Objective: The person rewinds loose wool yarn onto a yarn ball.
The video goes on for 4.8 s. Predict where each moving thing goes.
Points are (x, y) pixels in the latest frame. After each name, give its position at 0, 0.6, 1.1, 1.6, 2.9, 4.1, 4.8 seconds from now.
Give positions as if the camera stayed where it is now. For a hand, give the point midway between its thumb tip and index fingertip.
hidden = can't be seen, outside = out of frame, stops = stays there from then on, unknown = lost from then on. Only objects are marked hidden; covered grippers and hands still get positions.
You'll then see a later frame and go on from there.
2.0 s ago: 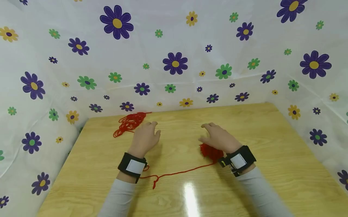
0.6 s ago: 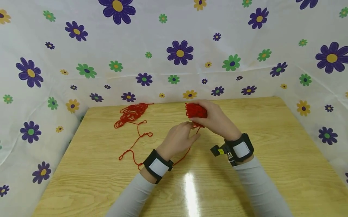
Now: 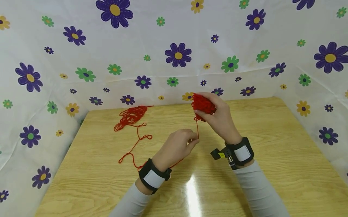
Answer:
red yarn ball: (204, 105) (196, 108) (189, 115) (187, 127) (188, 123) (194, 110) (197, 110)
left hand: (192, 140) (192, 140) (182, 132) (171, 126) (177, 127) (184, 130) (183, 131)
right hand: (190, 103) (187, 105) (182, 107) (179, 123) (175, 119) (188, 106) (193, 103)

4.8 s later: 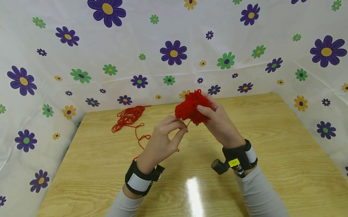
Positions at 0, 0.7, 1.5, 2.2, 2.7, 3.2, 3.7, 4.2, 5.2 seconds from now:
red yarn ball: (194, 108) (190, 128) (188, 115) (189, 112) (194, 105) (186, 119) (184, 132) (182, 135) (183, 121)
left hand: (181, 129) (169, 123) (172, 121) (175, 123) (180, 128) (174, 122) (169, 126) (167, 126) (170, 129)
right hand: (190, 100) (179, 119) (179, 113) (180, 109) (190, 101) (181, 113) (178, 127) (176, 131) (176, 118)

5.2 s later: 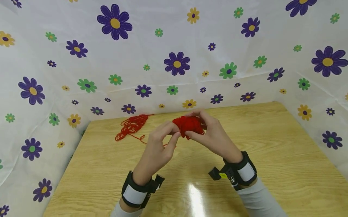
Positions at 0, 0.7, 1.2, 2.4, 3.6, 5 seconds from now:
red yarn ball: (188, 126) (191, 125) (196, 115) (192, 140) (195, 124) (191, 144)
left hand: (175, 134) (179, 135) (181, 135) (172, 130) (183, 137) (176, 135)
right hand: (180, 123) (180, 122) (191, 110) (186, 137) (186, 124) (182, 142)

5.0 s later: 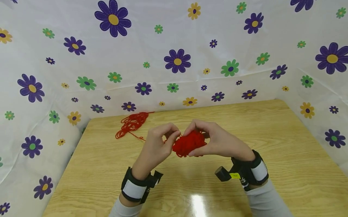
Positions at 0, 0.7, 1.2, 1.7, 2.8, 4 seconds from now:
red yarn ball: (189, 143) (195, 133) (197, 121) (196, 122) (192, 141) (193, 143)
left hand: (175, 134) (176, 134) (180, 136) (182, 136) (175, 134) (174, 133)
right hand: (181, 142) (182, 134) (186, 119) (187, 117) (182, 135) (183, 137)

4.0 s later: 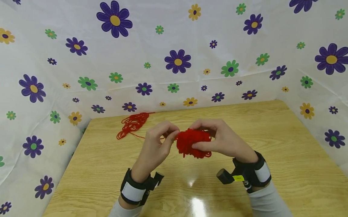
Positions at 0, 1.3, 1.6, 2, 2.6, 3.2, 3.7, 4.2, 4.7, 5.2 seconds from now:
red yarn ball: (194, 143) (197, 117) (195, 117) (190, 130) (186, 149) (189, 141) (191, 121) (196, 117) (195, 122) (194, 135)
loose red yarn: (133, 124) (135, 125) (137, 126) (140, 128) (142, 128) (146, 130) (153, 136) (152, 138) (163, 142) (163, 143)
left hand: (174, 132) (190, 139) (188, 140) (177, 134) (175, 133) (181, 134) (189, 138) (180, 136) (174, 131) (176, 133)
right hand: (184, 136) (194, 112) (191, 115) (185, 126) (182, 143) (186, 133) (189, 116) (193, 115) (191, 121) (183, 130)

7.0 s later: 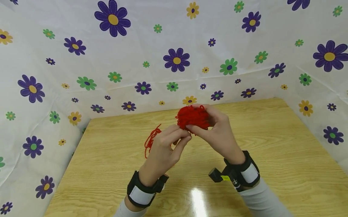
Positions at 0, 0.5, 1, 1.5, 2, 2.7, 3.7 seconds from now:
red yarn ball: (194, 118) (190, 124) (192, 137) (191, 144) (190, 140) (193, 123) (192, 120)
loose red yarn: (154, 140) (164, 142) (163, 143) (164, 144) (165, 151) (155, 145) (152, 141)
left hand: (185, 136) (176, 133) (179, 135) (176, 135) (172, 131) (182, 132) (185, 137)
right hand: (184, 116) (178, 124) (179, 134) (181, 141) (182, 138) (186, 121) (183, 117)

